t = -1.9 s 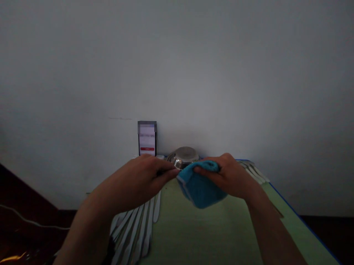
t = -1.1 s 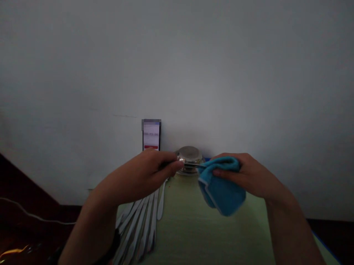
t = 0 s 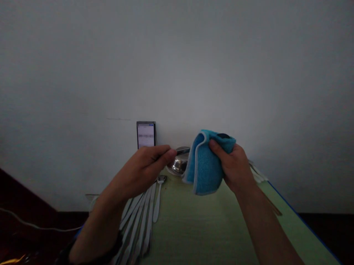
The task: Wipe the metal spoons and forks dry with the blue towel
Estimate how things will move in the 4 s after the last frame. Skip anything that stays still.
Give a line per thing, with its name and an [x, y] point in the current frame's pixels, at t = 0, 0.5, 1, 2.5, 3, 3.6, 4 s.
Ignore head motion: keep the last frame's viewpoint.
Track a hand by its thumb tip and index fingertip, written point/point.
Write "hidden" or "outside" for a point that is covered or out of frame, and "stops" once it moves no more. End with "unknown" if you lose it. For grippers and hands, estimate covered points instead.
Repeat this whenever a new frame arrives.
blue towel: [206, 162] [218, 187] [214, 181] [198, 192] [196, 179] [197, 191] [200, 178]
long metal spoon: [181, 152] [192, 172] [181, 165] [167, 162] [167, 158] [168, 162] [172, 157]
left hand: [175, 153]/[167, 169] [186, 173]/[176, 185] [173, 166]/[162, 178] [157, 157]/[149, 171] [158, 155]/[149, 169] [160, 156]/[150, 170] [163, 154]/[154, 167]
right hand: [211, 142]/[207, 143] [204, 180]/[200, 175] [205, 167]/[203, 168] [190, 169]/[186, 164] [195, 154]/[199, 166] [189, 169]/[185, 163] [198, 155]/[194, 157]

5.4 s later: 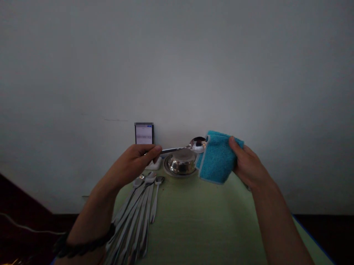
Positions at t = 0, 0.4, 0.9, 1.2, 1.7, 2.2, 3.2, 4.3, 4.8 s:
blue towel: [218, 157] [208, 167] [205, 168] [214, 169] [205, 187] [200, 187] [200, 196] [211, 203] [205, 198]
long metal spoon: [174, 149] [180, 160] [159, 189] [154, 180] [164, 174] [176, 176] [178, 191] [188, 173] [184, 179]
left hand: [163, 149]/[155, 164] [170, 164]/[167, 176] [181, 178]/[174, 187] [174, 167]/[177, 161] [175, 156]/[175, 159] [178, 161]/[178, 159] [181, 172]/[188, 174] [187, 165]/[187, 165] [181, 172]/[179, 182]
right hand: [228, 137]/[216, 143] [205, 154]/[203, 158] [201, 153]/[201, 157] [208, 156]/[210, 161] [194, 174]/[204, 181] [196, 166]/[212, 179] [189, 184]/[187, 188] [188, 179]/[190, 184] [200, 190]/[193, 180]

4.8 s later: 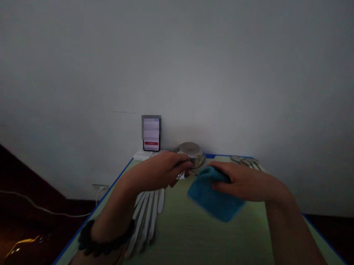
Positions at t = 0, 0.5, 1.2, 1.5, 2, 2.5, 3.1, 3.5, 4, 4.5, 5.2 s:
blue towel: [216, 194] [213, 169] [206, 184] [207, 197] [226, 195] [215, 190] [211, 184] [224, 179] [224, 181] [201, 151] [209, 167]
long metal spoon: [195, 174] [198, 158] [190, 169] [193, 167] [198, 163] [199, 157] [200, 158] [201, 159] [199, 162] [187, 142] [188, 150]
left hand: [192, 167]/[189, 176] [194, 154]/[189, 165] [194, 160]/[183, 186] [194, 161]/[186, 175] [188, 153]/[173, 169] [197, 151]/[181, 175] [204, 157]/[190, 177] [201, 151]/[193, 169] [206, 168]/[203, 164] [172, 144]/[171, 143] [190, 155]/[186, 159]
right hand: [211, 186]/[203, 175] [208, 161]/[210, 152] [197, 174]/[195, 171] [193, 173]/[191, 169] [205, 170]/[203, 173] [199, 169]/[199, 171] [198, 168]/[199, 164] [211, 162]/[207, 160] [211, 168]/[212, 160] [224, 154]/[212, 148] [217, 163]/[213, 156]

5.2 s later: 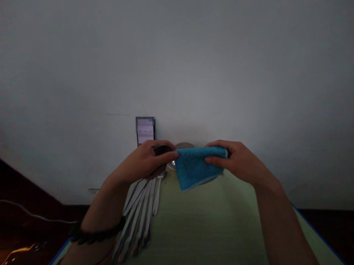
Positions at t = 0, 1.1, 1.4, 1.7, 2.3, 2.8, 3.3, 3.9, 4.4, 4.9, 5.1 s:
blue towel: [199, 166] [200, 183] [213, 184] [218, 183] [210, 193] [213, 193] [232, 189] [231, 194] [228, 196] [224, 199] [223, 199]
long metal spoon: [178, 151] [190, 159] [192, 163] [195, 162] [193, 162] [190, 162] [196, 161] [196, 164] [196, 168] stops
left hand: [180, 155]/[177, 160] [190, 153]/[186, 168] [181, 150]/[179, 161] [176, 150]/[176, 159] [192, 154]/[189, 163] [187, 155]/[182, 169] [170, 150]/[172, 164] [176, 165]/[178, 165] [176, 171]/[180, 171] [182, 171]/[186, 172] [184, 172]/[189, 174]
right hand: [206, 162]/[204, 155] [189, 172]/[190, 171] [201, 168]/[198, 170] [206, 168]/[205, 171] [189, 167]/[186, 169] [191, 171]/[189, 172] [211, 166]/[215, 174] [208, 172]/[206, 174] [204, 175]/[202, 177] [200, 175]/[197, 177] [199, 176]/[196, 178]

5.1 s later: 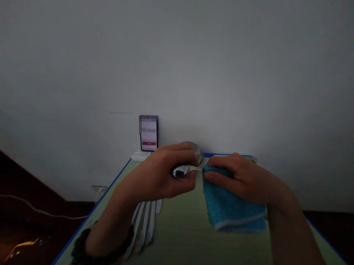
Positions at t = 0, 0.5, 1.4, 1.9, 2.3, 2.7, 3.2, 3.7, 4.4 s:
blue towel: [233, 202] [225, 201] [225, 200] [230, 199] [229, 200] [229, 200] [238, 196] [231, 191] [217, 178]
long metal spoon: [200, 169] [195, 168] [197, 168] [201, 168] [199, 169] [199, 169] [204, 166] [200, 165] [197, 162]
left hand: [190, 172]/[196, 175] [194, 173]/[199, 174] [194, 173]/[199, 174] [192, 171]/[196, 173] [195, 173]/[197, 175] [196, 174]/[200, 175] [187, 167]/[189, 167] [188, 170]/[190, 171] [194, 159]/[193, 165]
right hand: [206, 177]/[203, 179] [202, 176]/[199, 179] [202, 174]/[192, 172] [207, 174]/[203, 176] [203, 174]/[197, 175] [203, 174]/[196, 174] [212, 171]/[209, 175] [207, 170]/[204, 171] [212, 168]/[205, 161]

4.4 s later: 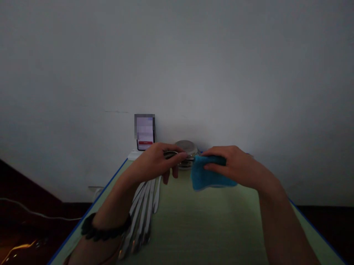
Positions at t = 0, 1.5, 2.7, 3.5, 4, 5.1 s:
blue towel: [211, 174] [199, 167] [216, 194] [234, 188] [223, 169] [222, 180]
long metal spoon: [191, 159] [182, 153] [189, 158] [203, 161] [203, 155] [200, 158]
left hand: [189, 156]/[188, 162] [188, 159]/[185, 159] [192, 161]/[188, 168] [195, 164]/[191, 163] [192, 157]/[186, 159] [195, 160]/[194, 158]
right hand: [207, 165]/[199, 158] [199, 161]/[197, 150] [192, 170]/[180, 166] [209, 171]/[206, 167] [216, 163]/[211, 155] [209, 160]/[203, 156]

